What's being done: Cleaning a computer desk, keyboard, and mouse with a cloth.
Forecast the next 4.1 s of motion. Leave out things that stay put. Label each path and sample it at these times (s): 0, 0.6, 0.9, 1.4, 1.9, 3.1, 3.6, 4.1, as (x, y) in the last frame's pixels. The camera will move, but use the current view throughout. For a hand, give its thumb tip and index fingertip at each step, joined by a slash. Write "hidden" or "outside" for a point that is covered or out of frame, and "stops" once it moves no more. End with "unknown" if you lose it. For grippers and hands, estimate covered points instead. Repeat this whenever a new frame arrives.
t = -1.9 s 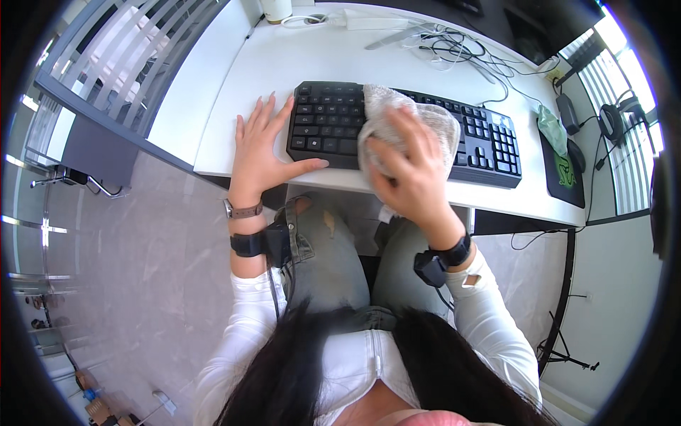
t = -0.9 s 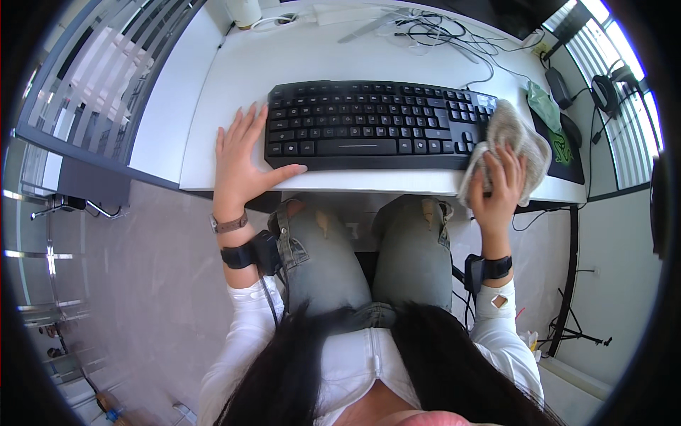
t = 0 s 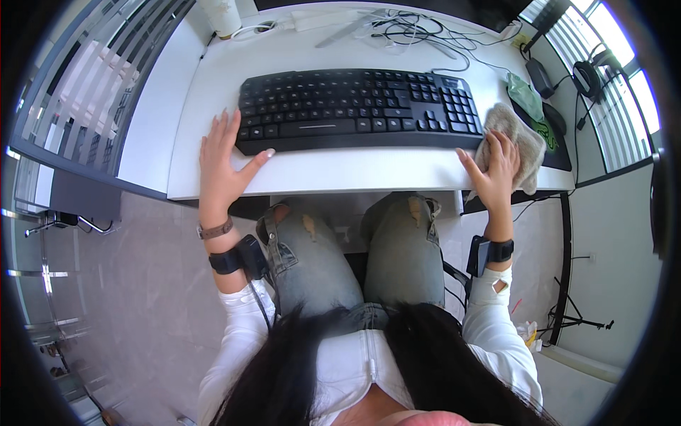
black keyboard: (362, 106) (335, 91) stops
beige cleaning cloth: (512, 147) (477, 124) (477, 124) (477, 124) (477, 124) (477, 124) (477, 124) (478, 118)
green wipes packet: (525, 97) (525, 97) (517, 90) (518, 92) (519, 72) stops
black computer mouse: (554, 119) (554, 119) (554, 119) (554, 119) (554, 119) (540, 122) (545, 138) (545, 138)
left hand: (266, 155)/(238, 111) (249, 148)/(201, 112) (253, 148)/(207, 110) (248, 152)/(206, 113) unknown
right hand: (459, 155)/(488, 136) (544, 81)/(545, 71) (509, 95)/(523, 85) (518, 107)/(523, 90) (518, 87)/(523, 84) (533, 123)/(548, 110) (518, 149)/(547, 131) (441, 108)/(459, 74)

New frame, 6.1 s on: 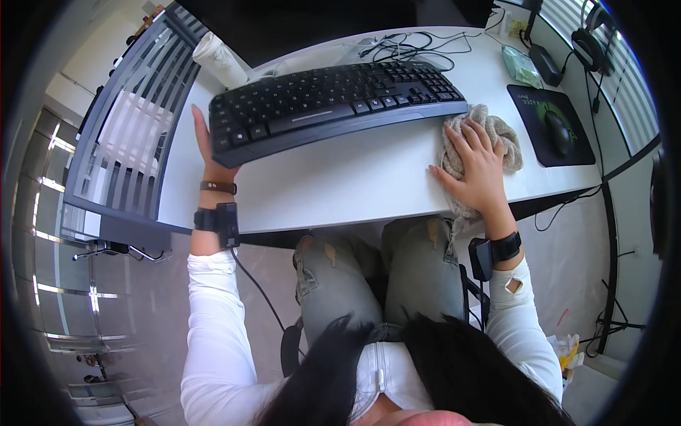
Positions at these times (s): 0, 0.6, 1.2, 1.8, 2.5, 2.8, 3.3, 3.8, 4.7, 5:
black keyboard: (343, 104) (339, 80) (348, 85) (348, 80) (367, 80) (367, 78) (365, 81) (363, 83) (359, 87) (356, 90)
beige cleaning cloth: (479, 152) (480, 154) (490, 156) (348, 176) (435, 176) (466, 166) (395, 151) (345, 157) (395, 153) (531, 162)
left hand: (197, 109)/(239, 95) (199, 87)/(232, 55) (228, 107)/(255, 75) (226, 93)/(263, 59) (268, 69)/(294, 53) (287, 64)/(303, 52) (312, 74)/(310, 59) unknown
right hand: (438, 168)/(450, 126) (437, 173)/(450, 134) (463, 158)/(482, 129) (317, 189)/(308, 158) (415, 202)/(412, 164) (439, 168)/(459, 160) (337, 154)/(369, 136) (299, 144)/(298, 131) (376, 180)/(379, 145) (507, 162)/(528, 144)

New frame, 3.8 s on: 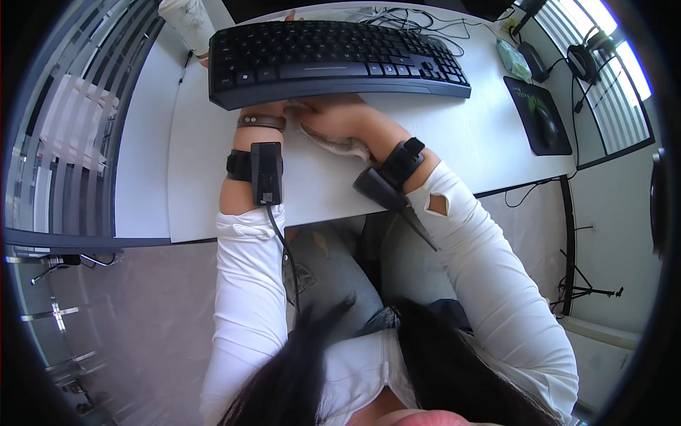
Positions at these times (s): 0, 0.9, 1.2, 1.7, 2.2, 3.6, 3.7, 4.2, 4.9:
beige cleaning cloth: (335, 133) (395, 133) (518, 151) (394, 150) (383, 135) (344, 151) (336, 154) (323, 150) (316, 147)
right hand: (291, 118)/(286, 102) (387, 162)/(389, 124) (501, 150)/(518, 134) (359, 193)/(387, 140) (373, 139)/(365, 114) (324, 190)/(340, 156) (300, 197)/(314, 165) (285, 192)/(297, 159) (281, 186)/(287, 151)

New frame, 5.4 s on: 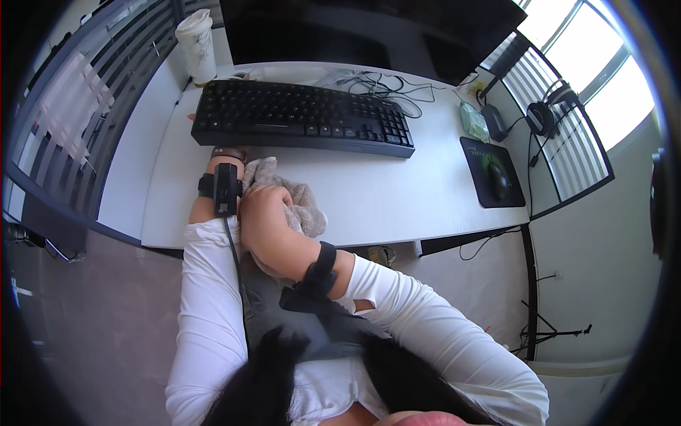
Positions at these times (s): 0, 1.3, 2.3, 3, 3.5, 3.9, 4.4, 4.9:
beige cleaning cloth: (282, 202) (289, 189) (290, 191) (294, 190) (366, 186) (449, 185) (448, 194) (353, 197)
right hand: (254, 223)/(260, 203) (257, 189)/(268, 165) (261, 197)/(267, 188) (265, 194)/(276, 181) (358, 171)/(370, 173) (452, 175)/(462, 183) (438, 185)/(450, 190) (326, 227)/(344, 211)

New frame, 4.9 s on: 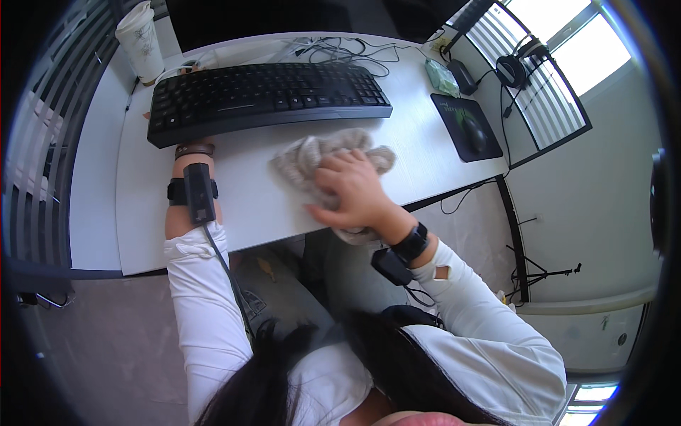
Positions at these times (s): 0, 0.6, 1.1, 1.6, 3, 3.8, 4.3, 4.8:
black keyboard: hidden hidden hidden (274, 93) (272, 99) (287, 89) (297, 105) (293, 102)
beige cleaning cloth: (335, 170) (261, 166) (303, 156) (364, 140) (262, 196) (411, 144) stops
right hand: (312, 208)/(327, 188) (242, 198)/(261, 186) (289, 159)/(299, 160) (375, 174)/(383, 146) (273, 256)/(275, 207) (415, 166)/(430, 145) stops

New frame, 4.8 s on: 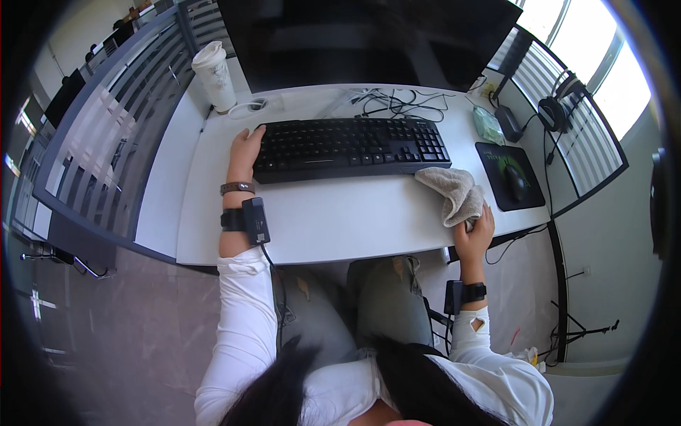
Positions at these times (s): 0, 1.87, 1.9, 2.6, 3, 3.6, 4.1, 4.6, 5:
black keyboard: (353, 147) (327, 155) (325, 154) (348, 158) (346, 160) (331, 159) stops
beige cleaning cloth: (455, 194) (406, 225) (415, 225) (531, 200) (420, 247) (484, 193) (475, 192) (472, 173) (466, 209)
left hand: (262, 127)/(249, 132) (294, 124)/(281, 114) (293, 124)/(280, 114) (281, 125)/(261, 125) (279, 127)/(259, 130) (287, 126)/(269, 133) (303, 130)/(278, 128) (286, 122)/(258, 120) (266, 114)/(266, 112)
right hand: (458, 215)/(475, 198) (431, 235)/(435, 213) (439, 234)/(438, 215) (550, 206)/(558, 198) (435, 229)/(430, 213) (497, 187)/(498, 172) (451, 199)/(477, 174) (453, 177)/(472, 157) (446, 210)/(473, 193)

